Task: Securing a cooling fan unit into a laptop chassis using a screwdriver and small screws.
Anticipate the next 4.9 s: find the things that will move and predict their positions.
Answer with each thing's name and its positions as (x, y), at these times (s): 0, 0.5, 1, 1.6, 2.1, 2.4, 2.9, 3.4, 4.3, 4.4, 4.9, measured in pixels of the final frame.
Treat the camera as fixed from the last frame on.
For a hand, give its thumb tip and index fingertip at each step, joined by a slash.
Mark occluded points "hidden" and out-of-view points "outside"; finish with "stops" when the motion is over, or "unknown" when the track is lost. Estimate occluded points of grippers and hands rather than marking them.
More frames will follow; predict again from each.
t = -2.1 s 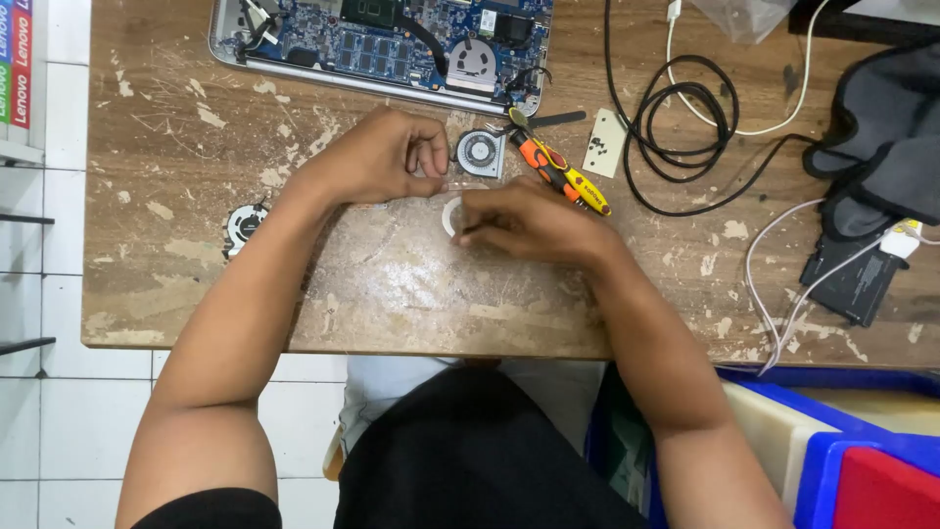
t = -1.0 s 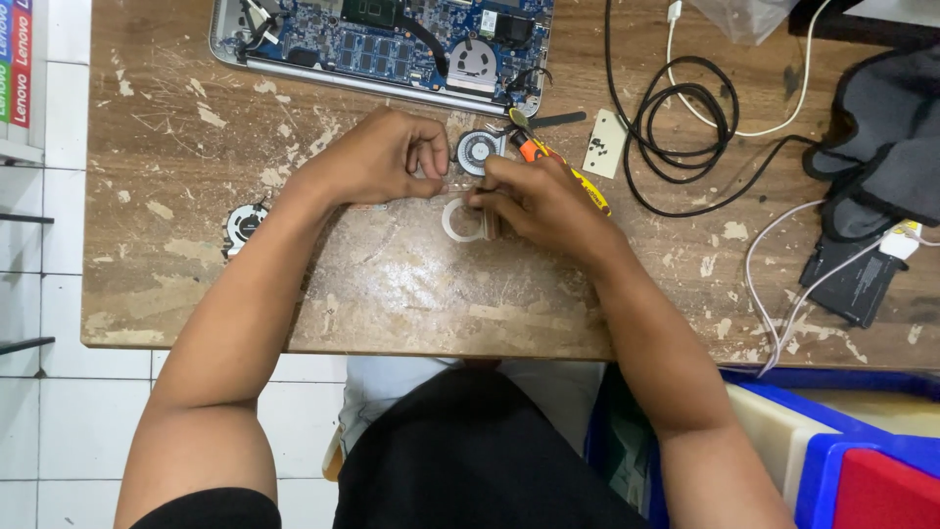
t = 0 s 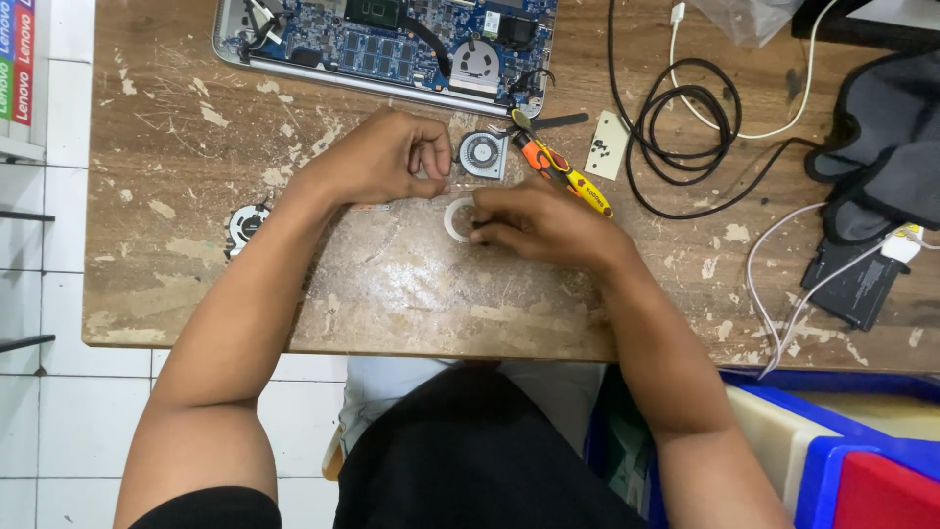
small black hand tool: hidden (475, 190) (472, 187) hidden hidden hidden hidden hidden (492, 170) (491, 172) (488, 179)
right hand: (479, 234)/(477, 234) (471, 193)/(486, 200) (465, 196)/(482, 198) (468, 215)/(482, 215) (471, 224)/(482, 219) (471, 205)/(487, 208) (467, 210)/(486, 212) (474, 234)/(486, 229) (479, 175)/(497, 177) (475, 195)/(488, 188) (477, 188)/(495, 187)

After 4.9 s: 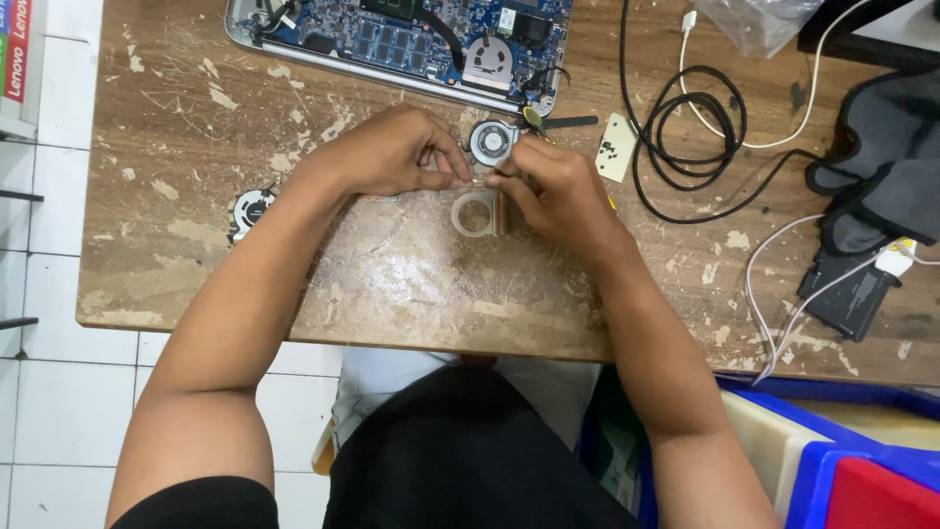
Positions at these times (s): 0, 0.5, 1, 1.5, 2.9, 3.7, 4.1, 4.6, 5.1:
left hand: (450, 186)/(460, 181) (447, 184)/(452, 175) (448, 191)/(433, 159) (449, 192)/(433, 163) (450, 195)/(437, 167) (450, 188)/(451, 174) stops
right hand: (488, 182)/(507, 182) (491, 185)/(507, 184) (488, 197)/(514, 204) (499, 186)/(511, 194) (476, 216)/(486, 219) (487, 220)/(476, 218) (487, 223)/(490, 231) (490, 220)/(498, 224) (495, 197)/(504, 209)

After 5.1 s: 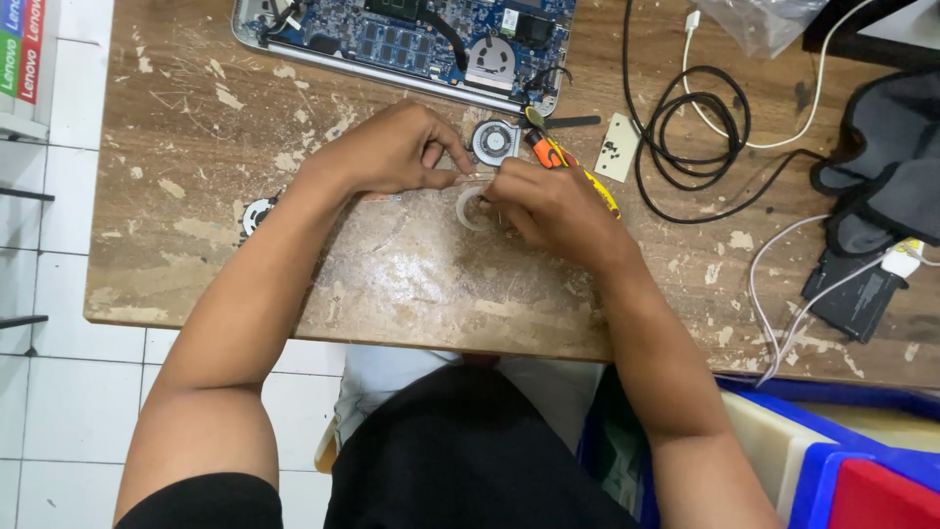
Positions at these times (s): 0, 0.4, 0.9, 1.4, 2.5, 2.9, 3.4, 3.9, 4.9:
small black hand tool: hidden hidden hidden hidden (497, 168) (497, 172) (496, 177) (495, 182) (492, 220)
right hand: (496, 196)/(505, 208) (491, 188)/(505, 199) (494, 182)/(502, 188) (491, 176)/(504, 186) (486, 178)/(499, 180) (497, 164)/(508, 171) (491, 173)/(520, 185) (484, 195)/(509, 202) (481, 239)/(510, 230)

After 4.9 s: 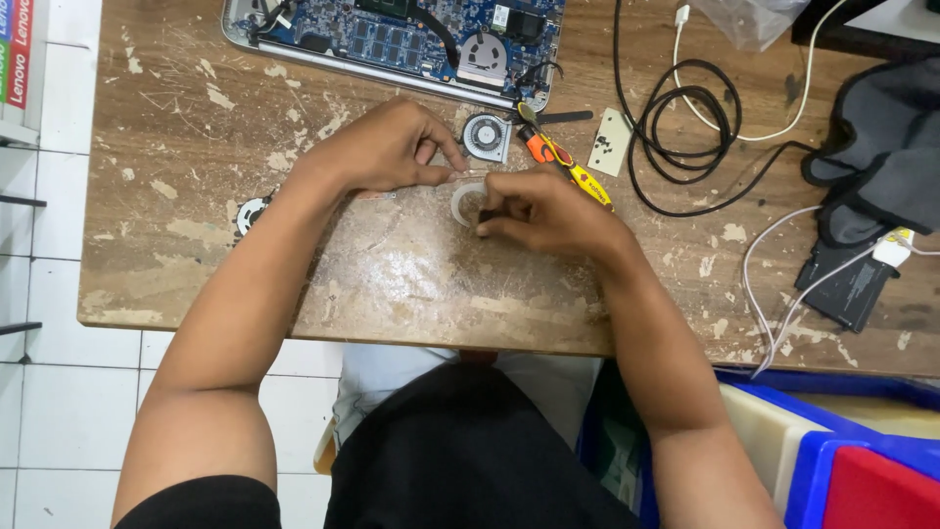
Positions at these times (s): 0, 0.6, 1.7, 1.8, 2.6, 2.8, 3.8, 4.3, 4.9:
small black hand tool: (488, 216) hidden hidden hidden (472, 192) (476, 190) (484, 181) (487, 179) (491, 176)
right hand: (478, 236)/(505, 226) (465, 191)/(496, 198) (481, 190)/(513, 192) (486, 202)/(513, 198) (460, 205)/(487, 203) (463, 204)/(483, 204) (481, 190)/(507, 191) stops

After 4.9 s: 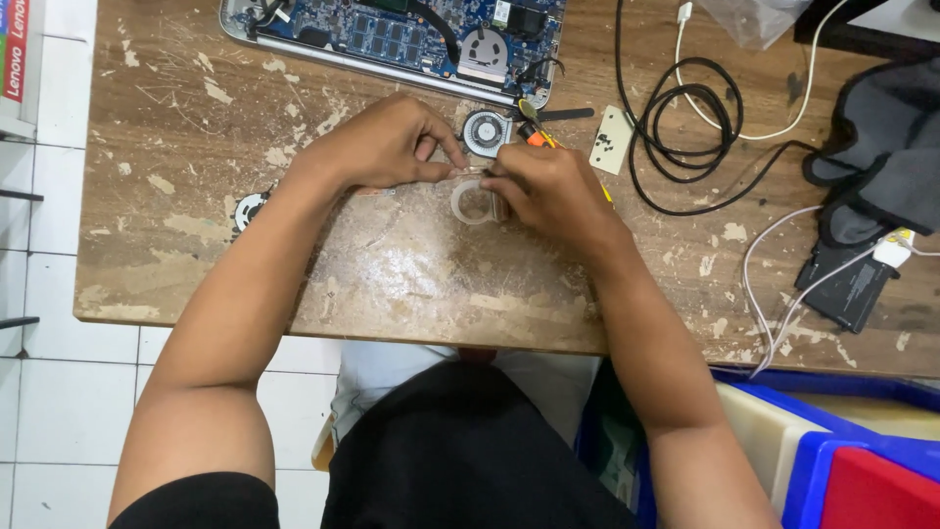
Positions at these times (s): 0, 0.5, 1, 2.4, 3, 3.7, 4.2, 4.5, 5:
small cooling fan unit: (486, 132) (486, 132) (487, 133) (501, 133) (473, 191) (473, 209) (474, 205) stops
small black hand tool: (491, 173) (547, 160) (541, 172) (529, 174) hidden hidden hidden hidden hidden
left hand: (449, 179)/(461, 170) (450, 180)/(456, 172) (454, 151)/(462, 135) (467, 143)/(465, 139) (469, 167)/(455, 158) (449, 186)/(457, 168) (441, 185)/(461, 166) (435, 187)/(437, 168) (436, 196)/(432, 181)
right hand: (481, 190)/(510, 192) (530, 150)/(529, 147) (518, 173)/(527, 165) (520, 145)/(528, 119) (508, 203)/(508, 208) (488, 242)/(469, 211) (483, 233)/(478, 194) (482, 235)/(468, 183) (482, 234)/(464, 182)

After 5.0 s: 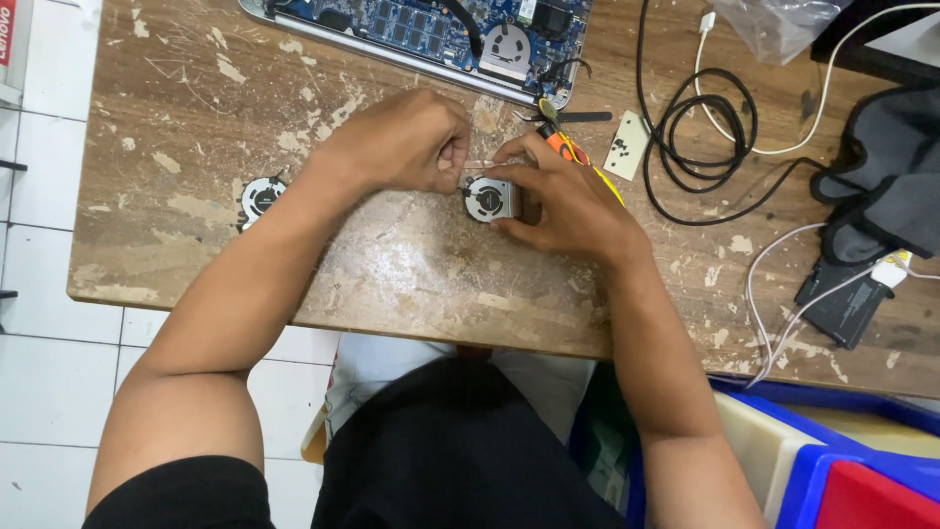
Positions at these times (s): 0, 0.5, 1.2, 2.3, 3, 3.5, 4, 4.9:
small cooling fan unit: (489, 198) (491, 198) (489, 192) (495, 177) stops
heat pipe heatsink assembly with attached fan: (467, 168) (423, 156) (411, 145) (402, 186) (388, 192) (384, 188) (384, 187) (414, 184)
left hand: (450, 191)/(447, 175) (407, 196)/(402, 163) (402, 201)/(403, 165) (424, 227)/(462, 145) (470, 178)/(493, 158) (471, 176)/(487, 173) (472, 175)/(480, 173) (479, 179)/(489, 177)
right hand: (496, 233)/(480, 179) (492, 233)/(485, 178) (492, 221)/(490, 173) (512, 185)/(506, 187) (518, 199)/(501, 168) (513, 205)/(507, 176) (510, 196)/(510, 184) (507, 192)/(517, 178)

